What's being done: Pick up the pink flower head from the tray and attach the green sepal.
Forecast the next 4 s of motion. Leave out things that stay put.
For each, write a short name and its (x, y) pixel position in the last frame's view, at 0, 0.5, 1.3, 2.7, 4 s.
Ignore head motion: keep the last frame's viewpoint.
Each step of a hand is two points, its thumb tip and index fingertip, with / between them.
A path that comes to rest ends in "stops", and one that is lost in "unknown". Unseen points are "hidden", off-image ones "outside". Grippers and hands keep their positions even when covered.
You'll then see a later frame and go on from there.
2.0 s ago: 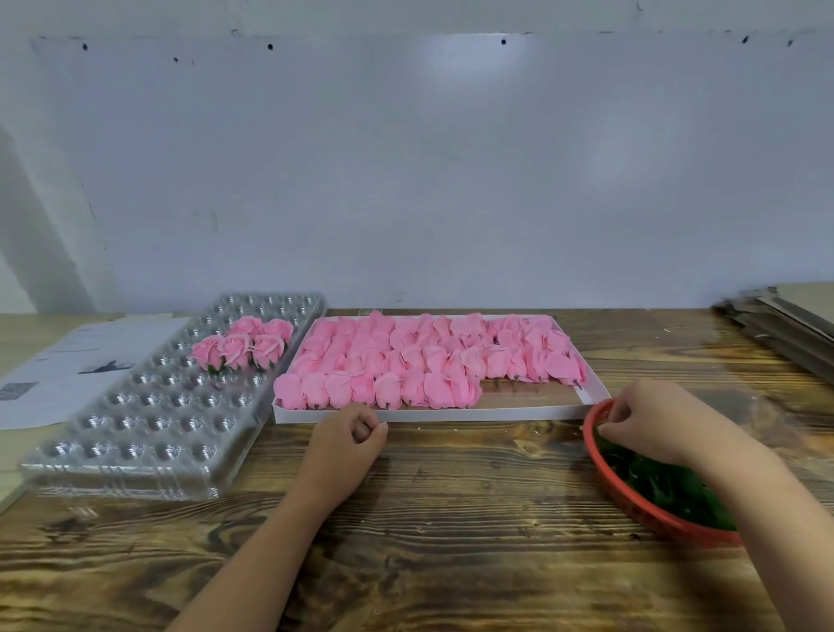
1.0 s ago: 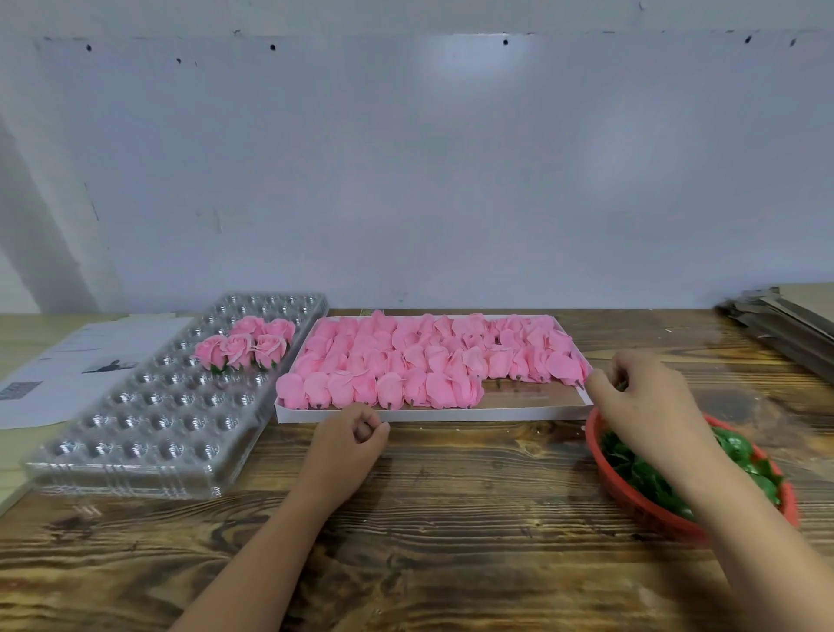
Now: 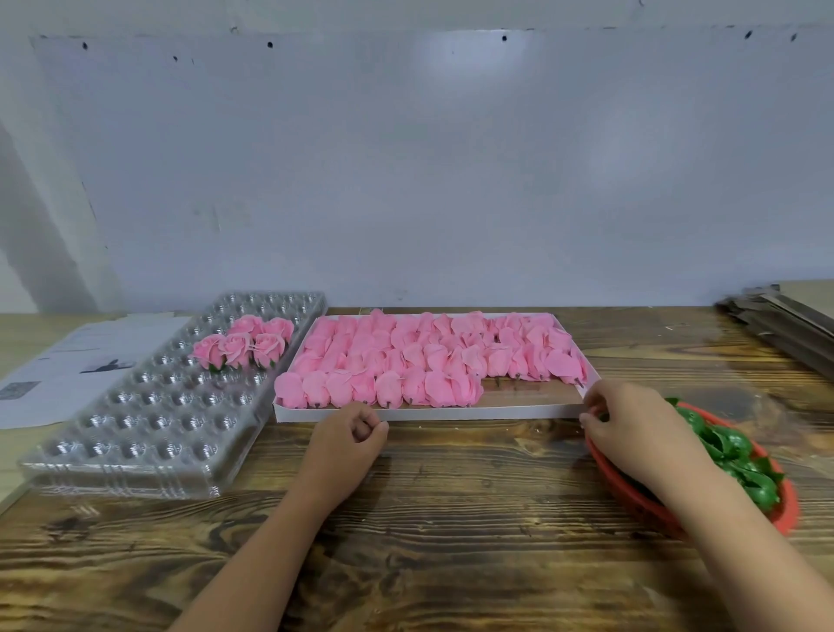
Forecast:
pink flower head: (467, 388) (467, 388) (461, 388) (448, 399) (442, 414)
left hand: (385, 424)/(380, 432) (385, 423)/(380, 432) (383, 419)/(380, 427) (437, 406)/(441, 403) (427, 403)/(428, 413)
right hand: (584, 412)/(583, 404) (532, 367)/(537, 353) (455, 388)/(472, 378) (450, 404)/(458, 383) (436, 419)/(430, 405)

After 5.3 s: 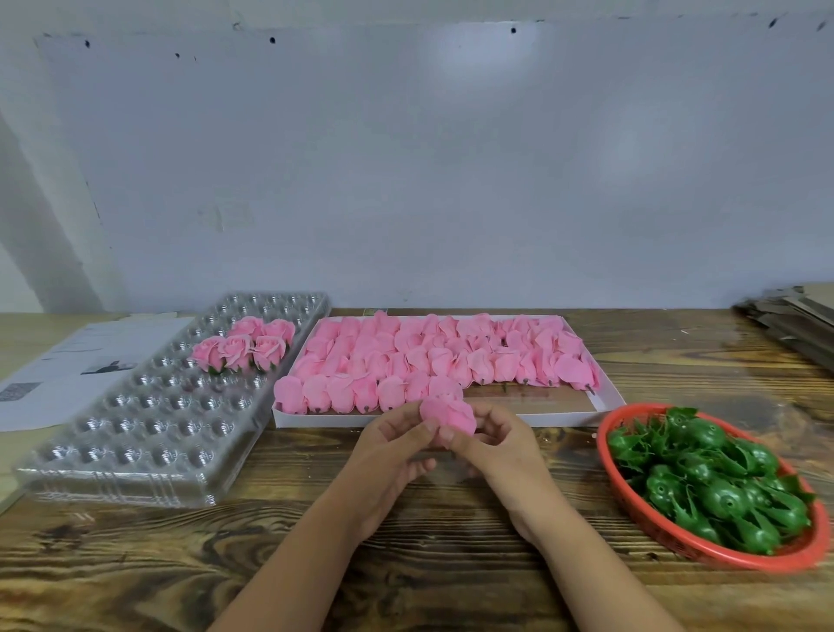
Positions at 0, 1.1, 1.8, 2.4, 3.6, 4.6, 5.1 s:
pink flower head: (448, 418) (439, 421) (431, 444) (425, 444) (405, 433) (419, 415) (407, 438)
left hand: (440, 421)/(453, 409) (449, 425)/(447, 404) (458, 434)/(473, 426) (456, 427)/(470, 423) (448, 414)/(438, 432) (449, 411)/(455, 396) (451, 428)/(466, 424)
right hand: (439, 430)/(446, 408) (452, 429)/(435, 415) (434, 444)/(404, 443) (430, 443)/(402, 436) (405, 469)/(403, 456) (417, 433)/(411, 419) (422, 448)/(401, 474)

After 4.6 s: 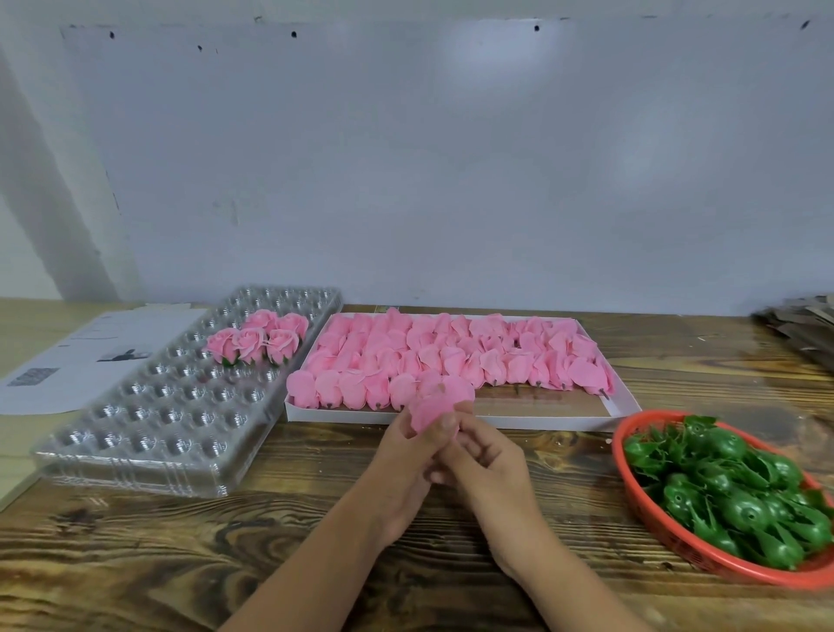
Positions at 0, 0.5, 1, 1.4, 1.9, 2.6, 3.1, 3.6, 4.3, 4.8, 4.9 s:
pink flower head: (434, 413) (421, 436) (417, 427) (418, 435) (419, 437) (408, 434) (417, 435) (412, 432) (420, 437) (423, 433) (426, 430)
left hand: (465, 410)/(469, 395) (467, 428)/(480, 424) (463, 410)/(468, 417) (457, 408)/(467, 418) (462, 415)/(477, 414) (440, 394)/(457, 422) (448, 399)/(470, 419) (461, 399)/(469, 416) (459, 401)/(471, 422) (463, 413)/(459, 409) (466, 418)/(462, 406)
right hand: (432, 431)/(425, 417) (436, 447)/(414, 472) (422, 459)/(426, 438) (417, 462)/(409, 441) (426, 463)/(418, 463) (406, 472)/(410, 456) (415, 464)/(417, 442) (424, 457)/(419, 437) (418, 466)/(416, 452) (420, 458)/(416, 436) (422, 455)/(418, 435)

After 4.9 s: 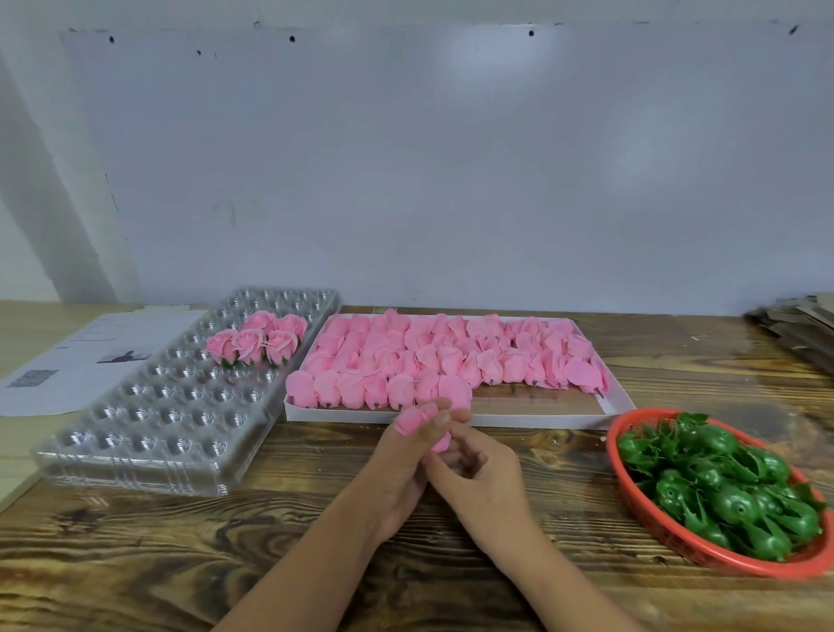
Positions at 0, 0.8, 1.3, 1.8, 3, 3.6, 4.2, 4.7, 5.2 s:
pink flower head: (424, 427) (418, 431) (408, 428) (403, 429) stops
green plastic sepal: hidden hidden hidden hidden (678, 379) (647, 388) hidden hidden hidden
green plastic sepal: hidden hidden hidden hidden (600, 479) (517, 551) (517, 551) (538, 483) (556, 449)
left hand: (462, 415)/(459, 405) (453, 400)/(469, 418) (434, 400)/(444, 421) (422, 396)/(436, 398) (416, 393)/(423, 392) stops
right hand: (420, 452)/(416, 433) (419, 458)/(411, 437) (443, 457)/(434, 448) (633, 449)/(647, 461) (647, 377)/(654, 397) (605, 374)/(617, 392) (456, 465)/(442, 457) (513, 476)/(514, 453) (523, 439)/(537, 425)

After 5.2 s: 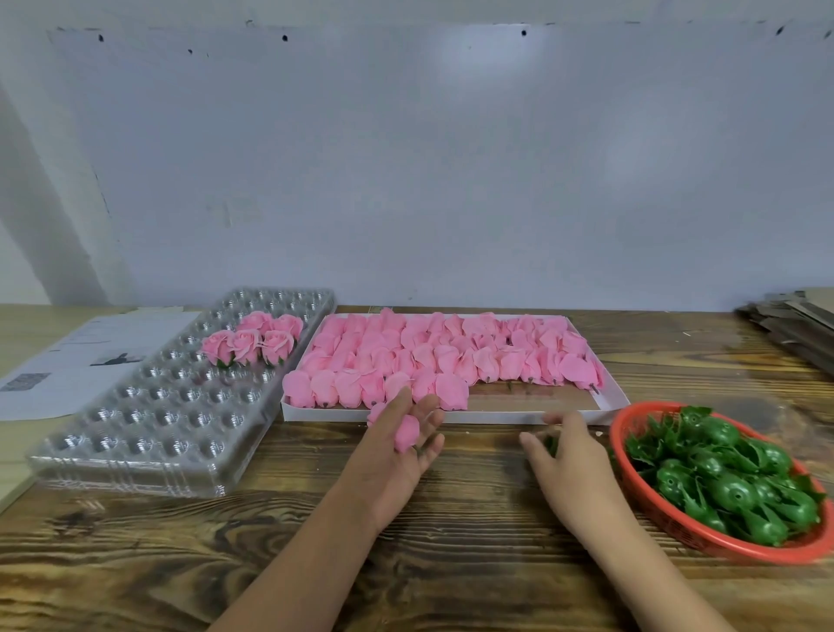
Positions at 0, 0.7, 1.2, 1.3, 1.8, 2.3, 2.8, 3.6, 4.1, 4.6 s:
pink flower head: (397, 427) (397, 426) (406, 428) (406, 429) (404, 428) (404, 428) (408, 428) (420, 427) stops
green plastic sepal: hidden (438, 458) (434, 445) (433, 445) (426, 446) (428, 441) (435, 438) (451, 434) (475, 419) (462, 431)
green plastic sepal: (553, 444) (599, 452) stops
left hand: (414, 392)/(421, 389) (409, 389)/(432, 398) (417, 390)/(448, 398) (418, 390)/(451, 400) (412, 388)/(448, 392) (412, 389)/(447, 394) (405, 387)/(448, 395) (432, 395)/(440, 414) (434, 404)/(447, 412) (427, 398)/(445, 420)
right hand: (521, 436)/(534, 422) (426, 471)/(420, 443) (429, 462)/(427, 426) (430, 462)/(428, 425) (423, 466)/(419, 424) (422, 462)/(433, 435) (420, 458)/(432, 425) (440, 455)/(441, 426) (472, 429)/(477, 404) (457, 446)/(464, 412)

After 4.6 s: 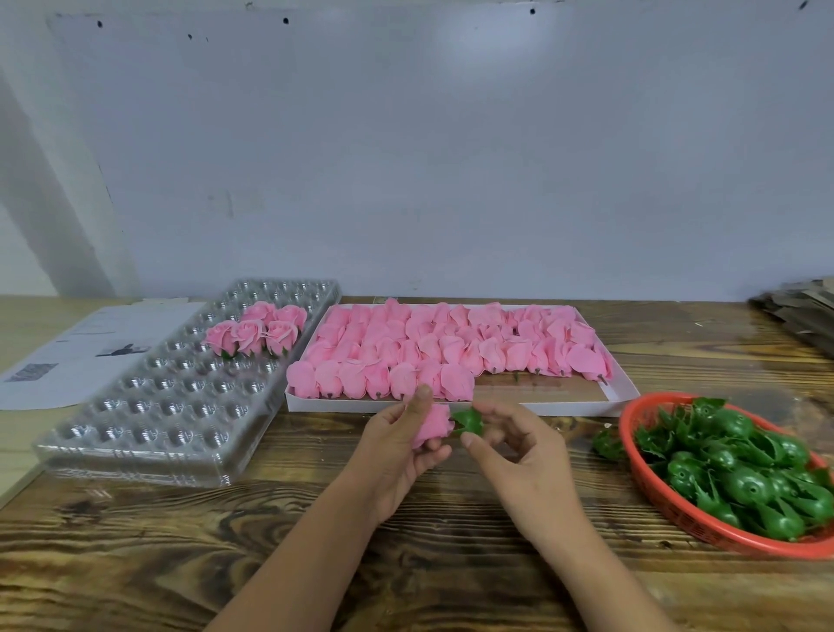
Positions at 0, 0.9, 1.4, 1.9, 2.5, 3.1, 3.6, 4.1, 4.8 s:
left hand: (431, 389)/(450, 411) (442, 395)/(454, 415) (437, 395)/(452, 412) (441, 397)/(455, 417) (449, 400)/(458, 423) (451, 401)/(461, 424) (449, 399)/(457, 424) stops

